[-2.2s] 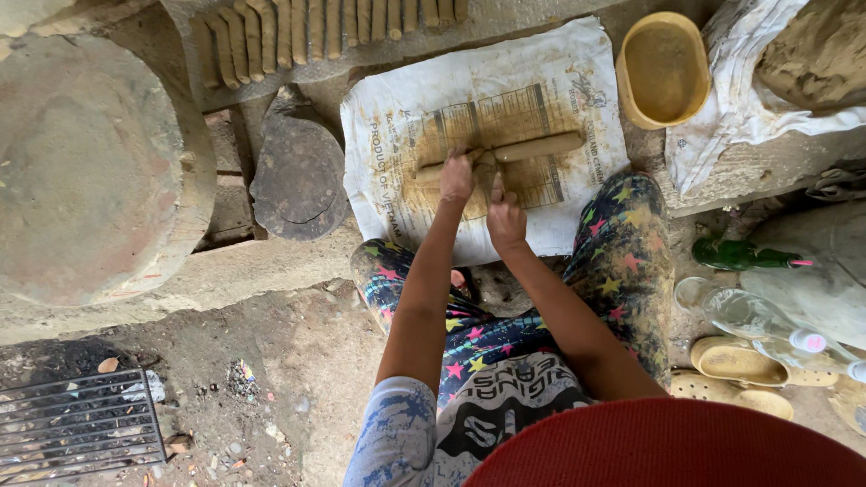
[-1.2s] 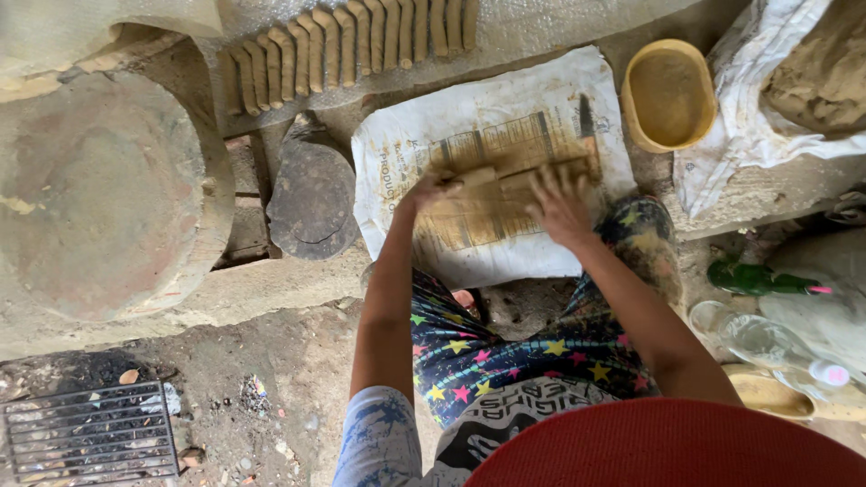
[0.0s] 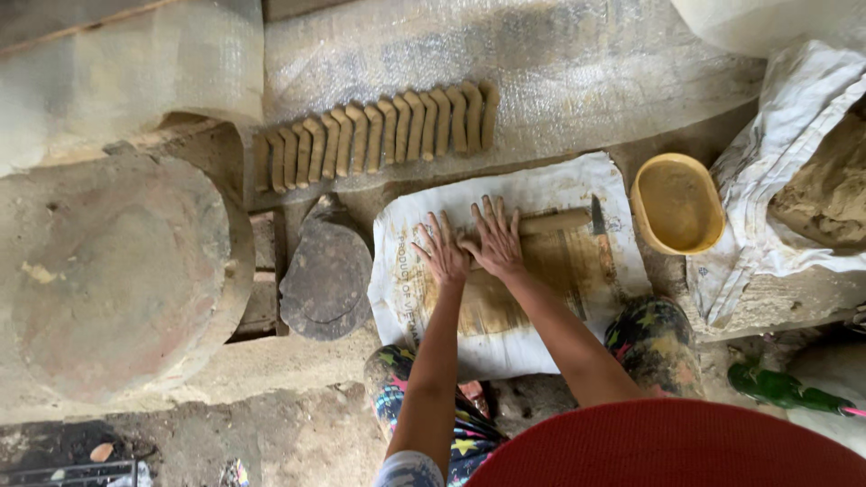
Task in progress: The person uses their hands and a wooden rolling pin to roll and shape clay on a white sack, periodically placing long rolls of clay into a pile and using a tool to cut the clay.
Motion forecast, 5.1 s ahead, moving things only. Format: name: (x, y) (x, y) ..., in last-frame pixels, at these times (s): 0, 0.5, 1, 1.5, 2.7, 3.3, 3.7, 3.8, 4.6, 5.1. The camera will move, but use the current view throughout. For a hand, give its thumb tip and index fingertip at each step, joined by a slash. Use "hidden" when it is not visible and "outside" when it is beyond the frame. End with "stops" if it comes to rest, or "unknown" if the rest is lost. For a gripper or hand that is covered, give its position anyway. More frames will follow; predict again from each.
short clay roll: (472, 239) (493, 311) (494, 350) (523, 398) (502, 339) (525, 232) (514, 138) (512, 133) (502, 121) (502, 121)
short clay roll: (553, 222) (553, 222) (553, 222) (553, 222) (553, 222) (553, 222) (553, 222) (553, 222) (504, 188) (500, 259)
left hand: (463, 239)/(444, 214) (495, 338)/(473, 308) (480, 348)/(478, 328) (550, 376)/(551, 361) (497, 299)/(517, 272) (495, 257)/(466, 235) (496, 263)/(467, 241) (495, 263)/(467, 241) (488, 262)/(466, 240) (481, 272)/(466, 248)
right hand: (462, 247)/(477, 209) (499, 348)/(499, 309) (507, 350)/(488, 324) (474, 354)/(465, 317) (500, 337)/(502, 304) (520, 232)/(526, 217) (510, 142)/(522, 132) (507, 136)/(521, 125) (529, 230)/(521, 213) (511, 309)/(500, 288)

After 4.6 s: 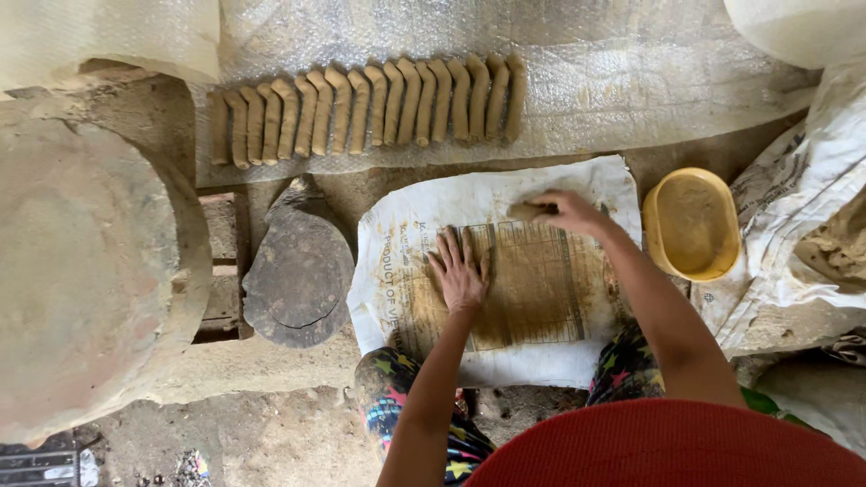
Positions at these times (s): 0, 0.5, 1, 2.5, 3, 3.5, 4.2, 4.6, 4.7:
short clay roll: (541, 212) (518, 276) (514, 229) (508, 299) (507, 345) (522, 448) (509, 486) stops
left hand: (485, 254)/(462, 228) (476, 265)/(462, 237) (502, 219)/(490, 186) (500, 325)/(488, 290) (505, 337)/(494, 299) (562, 405)/(554, 396) (547, 384)/(552, 385) (548, 390)/(549, 397) (550, 384)/(551, 395)
right hand: (533, 224)/(526, 203) (503, 305)/(494, 282) (498, 222)/(519, 180) (524, 306)/(526, 275) (521, 339)/(502, 306) (484, 387)/(471, 344) (483, 429)/(475, 399) (482, 434)/(469, 404) (482, 438)/(466, 407)

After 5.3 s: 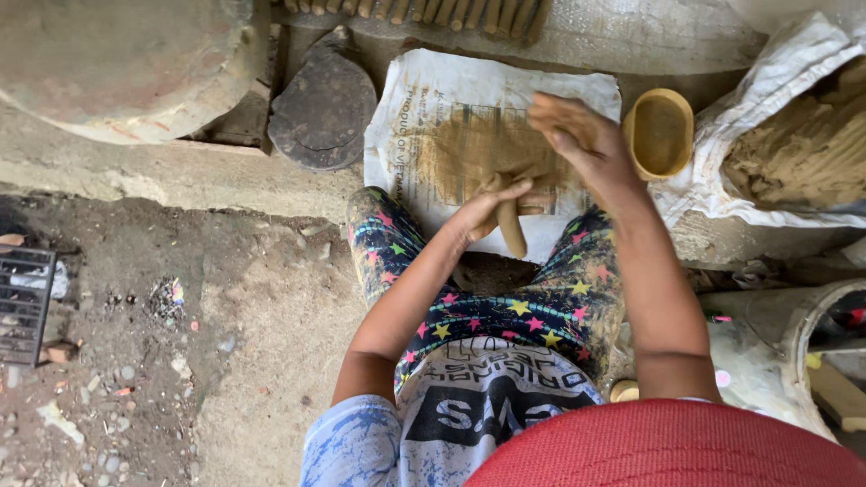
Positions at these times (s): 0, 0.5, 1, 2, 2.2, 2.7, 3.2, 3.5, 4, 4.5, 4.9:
short clay roll: (509, 219) (512, 216) (524, 222) (537, 39) (537, 31) (544, 33) stops
left hand: (529, 188)/(537, 170) (524, 189)/(525, 166) (492, 156)/(473, 129) (495, 180)/(480, 144) (494, 182)/(480, 145) (492, 184)/(477, 151) (461, 187)/(448, 160) (459, 259)/(451, 246) (456, 283)/(443, 275) stops
right hand: (538, 142)/(524, 109) (503, 218)/(514, 183) (525, 219)/(531, 203) (528, 43)/(548, 32) (528, 37)/(549, 26) (582, 231)/(588, 223) (594, 276)/(599, 269) (591, 283)/(595, 276) (592, 275)/(597, 268) (595, 279)/(599, 271) (597, 281)/(601, 274)

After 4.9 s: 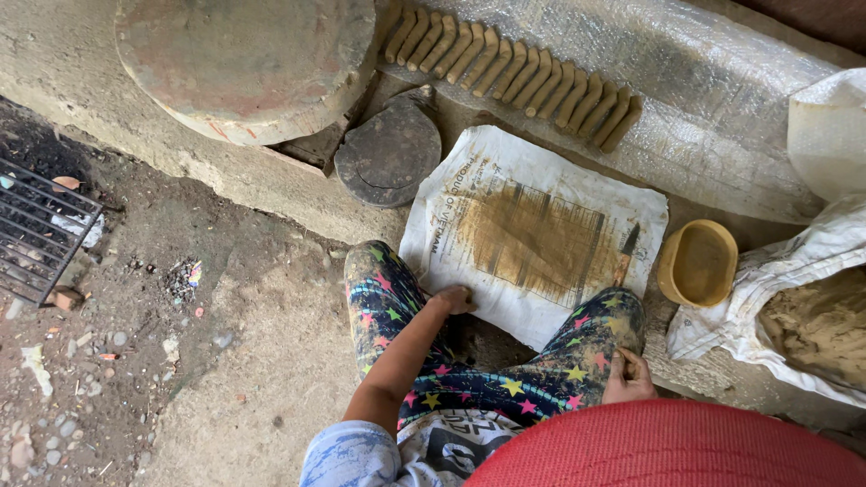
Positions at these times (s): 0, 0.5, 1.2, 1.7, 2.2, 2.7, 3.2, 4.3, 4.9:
dark round wooden block: (388, 153) (388, 153) (388, 153) (388, 153) (388, 153) (403, 141) (408, 139) (413, 137) (440, 140)
left hand: (481, 310)/(471, 301) (487, 306)/(478, 299) (480, 304)/(472, 296) (478, 301)/(473, 296) (372, 162)/(354, 177) (362, 165)/(377, 170) (374, 160)/(380, 170) (380, 157)/(381, 162) (433, 162)/(412, 145)
right hand: (617, 355)/(623, 350) (624, 354)/(631, 348) (618, 351)/(624, 345) (618, 349)/(620, 344) (443, 211)/(440, 206) (415, 182)/(411, 195) (431, 157)/(454, 155) (446, 154)/(463, 152) (469, 169)/(463, 173)

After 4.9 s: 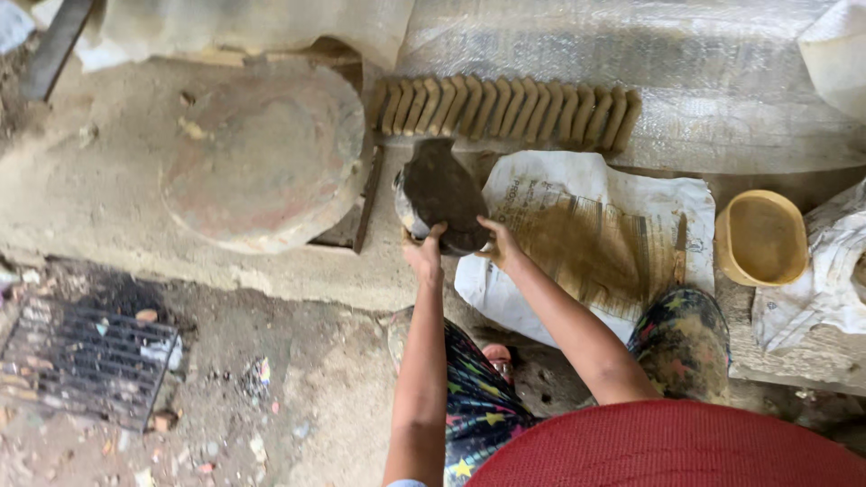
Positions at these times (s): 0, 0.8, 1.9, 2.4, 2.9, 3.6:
dark round wooden block: (442, 199) (327, 212) (253, 169) stops
clay-stained flat white sack: (587, 250) (587, 250) (557, 248) (524, 226) (533, 239) (530, 231)
left hand: (440, 224)/(417, 214) (316, 277)/(315, 259) (365, 224)/(364, 215) (404, 206)/(407, 196) (446, 206)/(446, 198) (462, 223)/(461, 213)
right hand: (478, 216)/(474, 220) (374, 249)/(398, 199) (496, 244)/(512, 211) (493, 234)/(514, 198) (568, 258)/(596, 227) (566, 270)/(599, 237)

